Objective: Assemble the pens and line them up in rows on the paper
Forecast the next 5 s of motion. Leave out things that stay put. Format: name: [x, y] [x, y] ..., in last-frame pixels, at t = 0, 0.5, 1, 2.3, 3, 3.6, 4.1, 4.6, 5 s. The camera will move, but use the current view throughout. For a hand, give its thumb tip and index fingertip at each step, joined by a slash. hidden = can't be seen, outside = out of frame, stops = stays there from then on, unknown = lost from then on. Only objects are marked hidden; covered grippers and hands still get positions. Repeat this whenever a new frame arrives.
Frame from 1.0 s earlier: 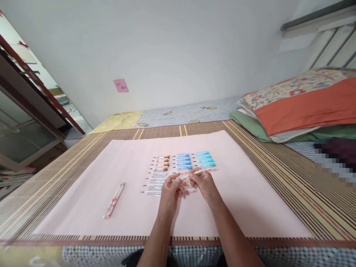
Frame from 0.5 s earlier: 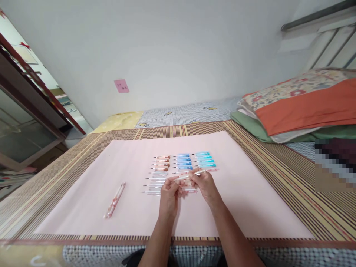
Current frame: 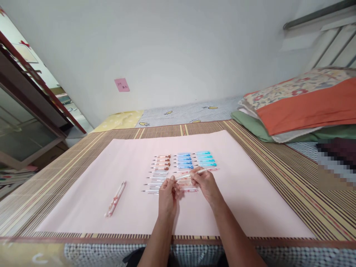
pink patterned pen barrel: [199, 172] [199, 173] [175, 186] [180, 202] [180, 202] [181, 202] [183, 202] stops
white pen refill: [182, 177] [179, 174] [170, 170] [188, 173] [179, 179] [180, 184] [182, 188] [184, 189] [185, 188]
clear pen cap: hidden hidden hidden hidden [184, 176] [207, 171] [210, 170] stops
left hand: [177, 177]/[175, 184] [170, 175]/[170, 180] [161, 172]/[164, 177] [175, 175]/[174, 182] [177, 177]/[175, 182] [181, 181]/[179, 178] [180, 182]/[174, 184] [179, 179]/[178, 182] [179, 179]/[179, 180]
right hand: [190, 173]/[191, 175] [199, 167]/[197, 169] [173, 186]/[177, 185] [205, 165]/[204, 167] [179, 181]/[179, 174] [212, 173]/[209, 171] [216, 174]/[212, 171] stops

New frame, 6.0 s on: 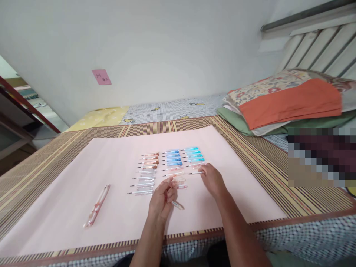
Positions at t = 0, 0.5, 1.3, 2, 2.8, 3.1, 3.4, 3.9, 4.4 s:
right hand: [205, 173]/[199, 174] [204, 172]/[201, 175] [202, 169]/[200, 167] [213, 169]/[208, 162] [209, 168]/[205, 163] [208, 168]/[204, 164] [207, 168]/[204, 164] [206, 168]/[203, 166] [203, 170]/[199, 169]

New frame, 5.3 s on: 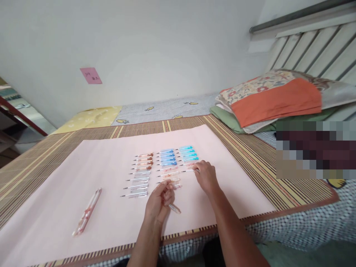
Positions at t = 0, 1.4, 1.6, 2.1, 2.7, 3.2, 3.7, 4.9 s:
pink patterned pen barrel: [174, 207] [175, 208] [175, 208] [175, 208] [168, 200] [166, 193] [198, 171] [195, 168]
left hand: [168, 181]/[170, 182] [170, 182]/[172, 183] [170, 181]/[172, 182] [170, 182]/[172, 182] [155, 177]/[159, 177] [145, 176]/[151, 174] [146, 177]/[152, 173] [152, 177]/[157, 174]
right hand: [197, 170]/[194, 171] [201, 167]/[201, 166] [200, 167]/[198, 166] [197, 169]/[195, 170] [191, 168]/[190, 171] [161, 197]/[159, 195] [197, 172]/[194, 171] [201, 169]/[199, 169]

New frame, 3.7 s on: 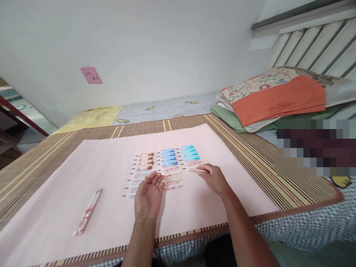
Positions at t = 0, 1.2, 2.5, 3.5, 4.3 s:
left hand: [147, 177]/[153, 173] [153, 177]/[158, 174] [156, 177]/[160, 174] stops
right hand: [198, 171]/[195, 170] [202, 169]/[200, 168] [202, 168]/[204, 165] stops

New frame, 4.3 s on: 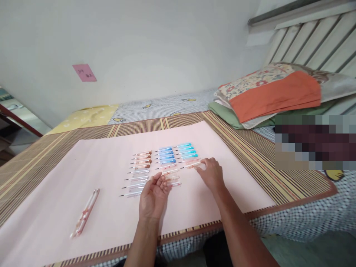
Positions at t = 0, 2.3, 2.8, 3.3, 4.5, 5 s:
pink patterned pen: [87, 214] [87, 214] [87, 214] [87, 214] [90, 205] [91, 205]
left hand: [155, 176]/[160, 173] outside outside/[125, 264] unknown
right hand: [197, 166]/[201, 163] [195, 219]/[196, 223] [207, 249]/[207, 252] [207, 244]/[208, 250] [212, 240]/[213, 245] outside

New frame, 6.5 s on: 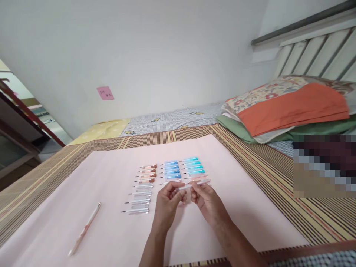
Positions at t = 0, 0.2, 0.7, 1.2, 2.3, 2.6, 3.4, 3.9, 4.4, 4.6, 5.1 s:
pink patterned pen: [194, 185] [194, 185] [197, 184] [198, 184] [195, 187] [188, 189] [187, 193] [186, 193] [189, 191] [197, 185] [181, 196]
white pen refill: hidden hidden hidden hidden hidden hidden hidden hidden [177, 188] [176, 185] [180, 179]
left hand: [186, 190]/[184, 187] [186, 189]/[185, 188] [181, 183]/[183, 194] [181, 183]/[183, 183] [179, 181]/[177, 194] [176, 181]/[174, 194] [173, 179]/[169, 200] [176, 183]/[174, 190] [169, 179]/[167, 188] [167, 179]/[165, 186] [169, 178]/[170, 182]
right hand: [193, 182]/[191, 187] [193, 182]/[193, 189] [193, 182]/[194, 189] [193, 182]/[194, 188] [190, 185]/[190, 190] [196, 181]/[191, 186] [189, 192]/[188, 200] [188, 194]/[188, 198] [190, 191]/[190, 193] [193, 188]/[192, 190] [173, 200]/[177, 198]

